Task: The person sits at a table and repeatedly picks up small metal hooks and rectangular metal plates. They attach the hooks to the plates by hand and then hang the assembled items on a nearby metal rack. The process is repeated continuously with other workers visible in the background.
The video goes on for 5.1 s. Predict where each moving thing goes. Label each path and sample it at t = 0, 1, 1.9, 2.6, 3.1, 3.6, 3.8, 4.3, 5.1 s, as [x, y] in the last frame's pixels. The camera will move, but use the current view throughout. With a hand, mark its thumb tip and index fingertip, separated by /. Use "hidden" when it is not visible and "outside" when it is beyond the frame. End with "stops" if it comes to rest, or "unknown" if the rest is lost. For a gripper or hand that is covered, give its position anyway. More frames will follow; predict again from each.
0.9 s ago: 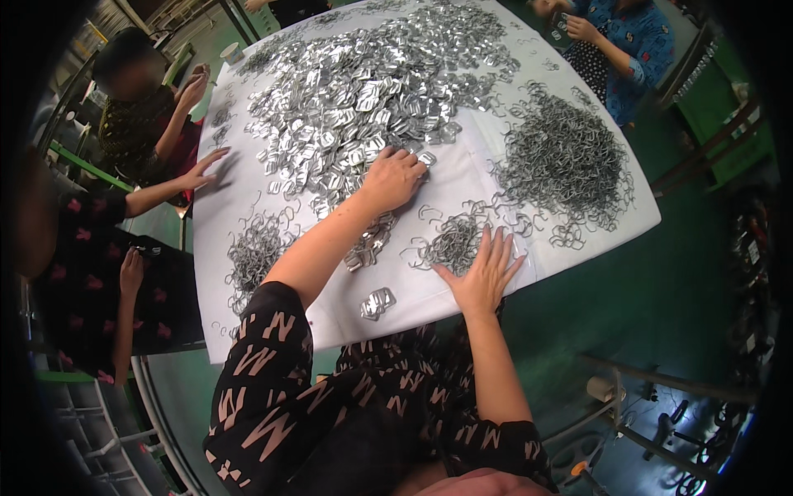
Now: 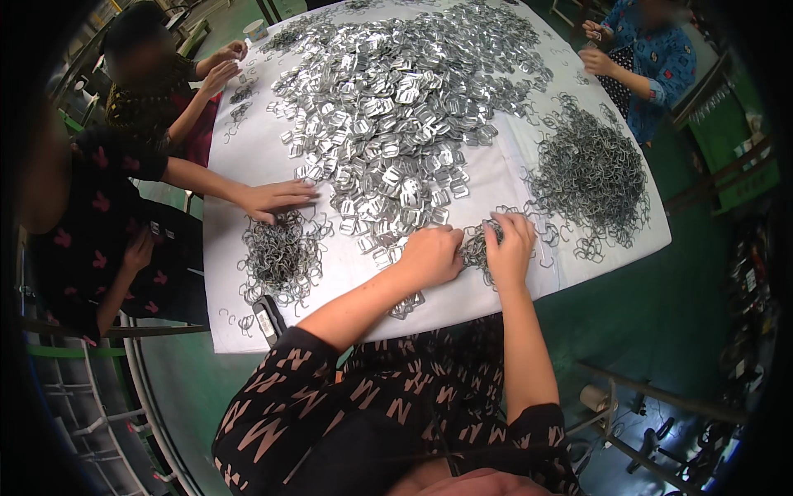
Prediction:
slotted silver metal plate: hidden [453, 209] [488, 201] [521, 179] [497, 193] [471, 197] [454, 185] [463, 198] hidden
slotted silver metal plate: hidden hidden hidden hidden hidden hidden [458, 205] [491, 187] [579, 177]
small curved wire hook: hidden hidden hidden hidden [474, 181] [470, 188] [452, 178] hidden hidden
left hand: [453, 254]/[450, 248] [440, 200]/[434, 202] [474, 220]/[470, 213] [464, 184]/[460, 184] [467, 192]/[465, 188] [464, 189]/[459, 184] [444, 177]/[437, 172] [454, 200]/[453, 192] [500, 201]/[497, 196]
right hand: [485, 227]/[494, 214] [455, 221]/[458, 210] [494, 193]/[490, 198] [528, 186]/[525, 173] [502, 202]/[512, 169] [480, 198]/[489, 169] [467, 212]/[467, 200] [483, 194]/[484, 188] [581, 189]/[583, 185]

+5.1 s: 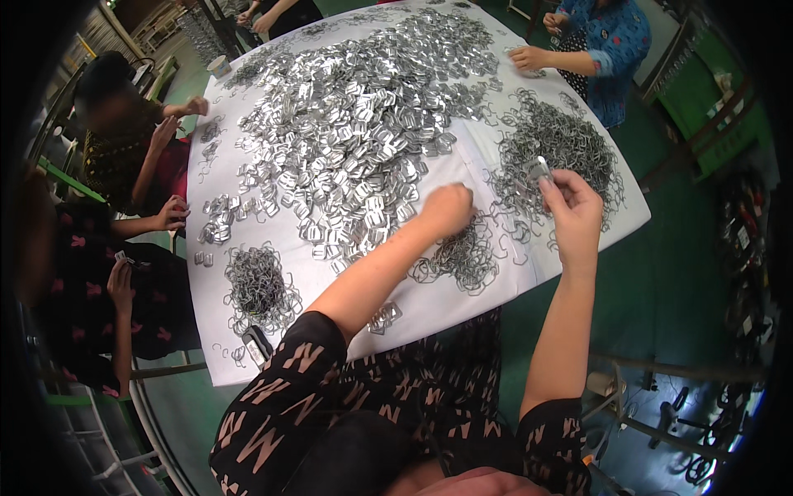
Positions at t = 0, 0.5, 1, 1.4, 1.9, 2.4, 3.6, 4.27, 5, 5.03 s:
slotted silver metal plate: [538, 171] [543, 179] [484, 195] [445, 184] [400, 176] hidden hidden hidden hidden hidden
slotted silver metal plate: hidden hidden hidden [439, 206] [414, 206] [492, 219] [512, 234] [458, 250] [370, 247] [368, 248]
small curved wire hook: hidden hidden [472, 184] [442, 176] [399, 170] hidden hidden hidden hidden hidden
small curved wire hook: hidden hidden hidden hidden hidden hidden hidden [453, 232] [378, 226] [375, 227]
left hand: [468, 206]/[465, 202] [462, 216]/[458, 210] [464, 201]/[457, 195] [435, 178]/[427, 176] [392, 173]/[380, 169] [462, 250]/[453, 242] [422, 261]/[422, 259] [442, 244]/[439, 239] [370, 233]/[365, 232] [366, 232]/[362, 232]
right hand: [542, 183]/[543, 179] [544, 188]/[546, 184] [497, 200]/[496, 192] [466, 187]/[466, 169] [411, 216]/[419, 205] [495, 225]/[495, 192] [520, 230]/[530, 198] [479, 239]/[489, 203] [398, 285]/[405, 271] [394, 287]/[401, 270]

